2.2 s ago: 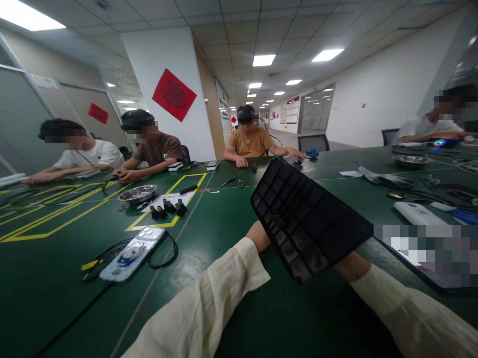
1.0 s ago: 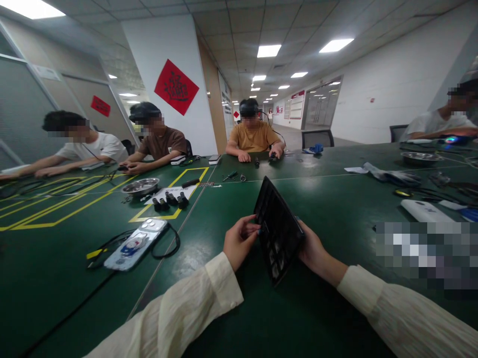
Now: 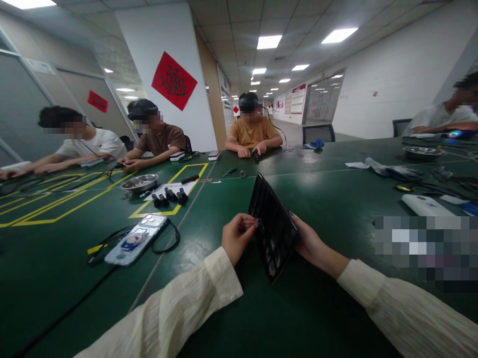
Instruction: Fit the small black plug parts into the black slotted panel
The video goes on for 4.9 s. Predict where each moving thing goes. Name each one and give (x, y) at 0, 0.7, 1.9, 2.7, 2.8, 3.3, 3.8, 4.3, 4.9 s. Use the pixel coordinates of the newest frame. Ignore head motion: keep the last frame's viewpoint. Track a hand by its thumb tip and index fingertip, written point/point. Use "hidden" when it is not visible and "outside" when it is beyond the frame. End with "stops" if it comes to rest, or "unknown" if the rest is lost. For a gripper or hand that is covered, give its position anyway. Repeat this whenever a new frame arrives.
left hand: (259, 225)/(253, 221) (257, 226)/(254, 224) (256, 224)/(251, 224) (256, 222)/(253, 232) (256, 222)/(254, 234) (249, 218)/(254, 240) (257, 224)/(254, 238) (254, 221)/(254, 235) (252, 219)/(255, 232)
right hand: (287, 215)/(281, 216) (286, 215)/(281, 214) (286, 216)/(280, 214) (287, 213)/(278, 217) (287, 214)/(277, 217) (287, 214)/(277, 218) (287, 214)/(277, 219) (288, 212)/(279, 226) (288, 212)/(280, 224)

